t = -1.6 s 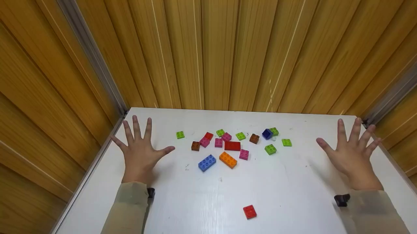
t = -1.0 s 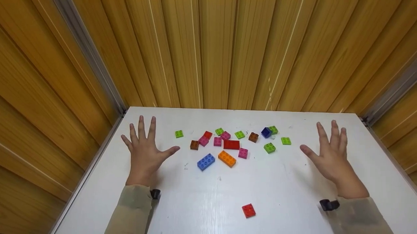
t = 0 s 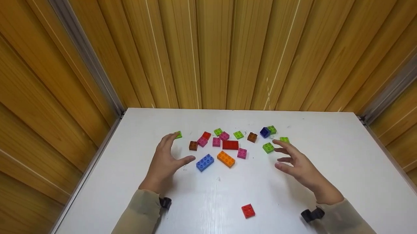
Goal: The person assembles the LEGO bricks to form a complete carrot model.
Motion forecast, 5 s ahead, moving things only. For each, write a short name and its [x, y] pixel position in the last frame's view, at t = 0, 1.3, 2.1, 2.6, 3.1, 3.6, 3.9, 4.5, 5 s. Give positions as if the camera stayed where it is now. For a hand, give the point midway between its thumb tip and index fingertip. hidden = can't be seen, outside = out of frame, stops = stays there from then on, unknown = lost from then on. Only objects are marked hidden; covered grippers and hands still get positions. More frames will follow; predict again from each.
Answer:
small flat red square LEGO plate: [248, 211] [248, 211] [248, 211] [248, 211] [248, 210] [247, 206] [247, 202] [245, 191] [241, 180]
long blue LEGO brick: [205, 162] [205, 162] [205, 162] [205, 162] [205, 162] [204, 162] [204, 162] [207, 155] [218, 149]
left hand: [191, 146] [203, 159] [207, 167] [206, 168] [205, 167] [205, 167] [204, 166] [206, 159] [217, 153]
right hand: [276, 154] [251, 191] [249, 205] [249, 211] [252, 213] [252, 210] [252, 205] [250, 194] [246, 184]

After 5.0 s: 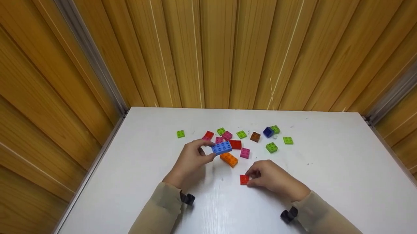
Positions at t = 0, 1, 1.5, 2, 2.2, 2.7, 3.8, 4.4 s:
long blue LEGO brick: [222, 148] [239, 165] [244, 172] [244, 174] [244, 173] [246, 175] stops
left hand: [220, 152] [238, 168] [241, 175] [242, 177] [242, 176] [244, 178] stops

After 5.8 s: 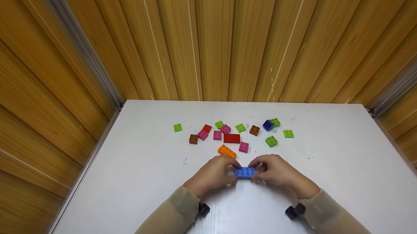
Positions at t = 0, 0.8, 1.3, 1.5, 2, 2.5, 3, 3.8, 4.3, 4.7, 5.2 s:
long orange LEGO brick: [227, 152] [228, 156] [228, 155] [229, 153] [234, 157] [238, 165] stops
left hand: [243, 176] [231, 156] [230, 157] [230, 156] [236, 161] [239, 168] [242, 168] stops
right hand: [253, 176] [253, 175] [253, 174] [254, 173] [254, 172] [254, 172] [254, 172] [255, 172] [254, 173] [254, 172] [249, 147]

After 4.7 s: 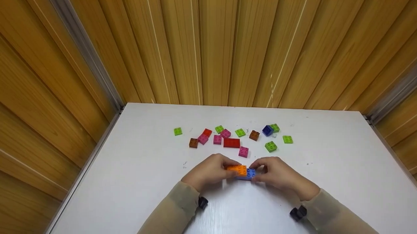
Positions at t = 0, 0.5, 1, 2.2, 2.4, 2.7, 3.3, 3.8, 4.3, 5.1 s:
long red LEGO brick: [231, 143] [231, 143] [231, 143] [239, 142] [244, 147] [253, 152] [256, 170] stops
right hand: [254, 177] [248, 152] [237, 141] [242, 144] [247, 149] [256, 154] [259, 172] [255, 173] stops

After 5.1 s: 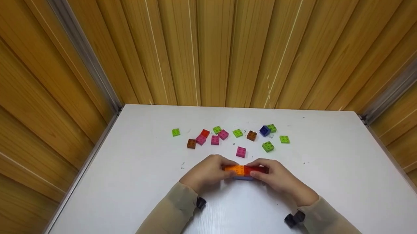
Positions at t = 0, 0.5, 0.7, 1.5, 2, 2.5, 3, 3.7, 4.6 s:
brown square LEGO brick: [192, 144] [192, 144] [192, 144] [192, 144] [191, 143] [190, 140] [204, 139] [226, 157] [231, 167]
left hand: [241, 172] [242, 172] [241, 172] [198, 143] [196, 145] [195, 143] [209, 141] [229, 159] [234, 167]

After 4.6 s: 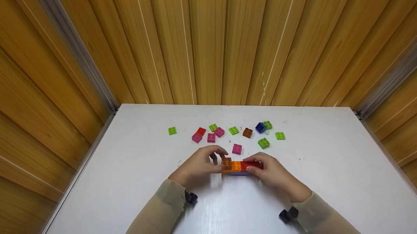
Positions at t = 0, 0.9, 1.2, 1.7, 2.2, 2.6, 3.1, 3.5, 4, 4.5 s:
lime green square LEGO brick: [264, 143] [264, 143] [264, 143] [264, 143] [264, 143] [264, 143] [263, 143] [262, 145] [260, 145] [258, 150]
right hand: [248, 167] [248, 167] [249, 168] [248, 167] [252, 159] [263, 138] [264, 142] [263, 146] [263, 146] [261, 152]

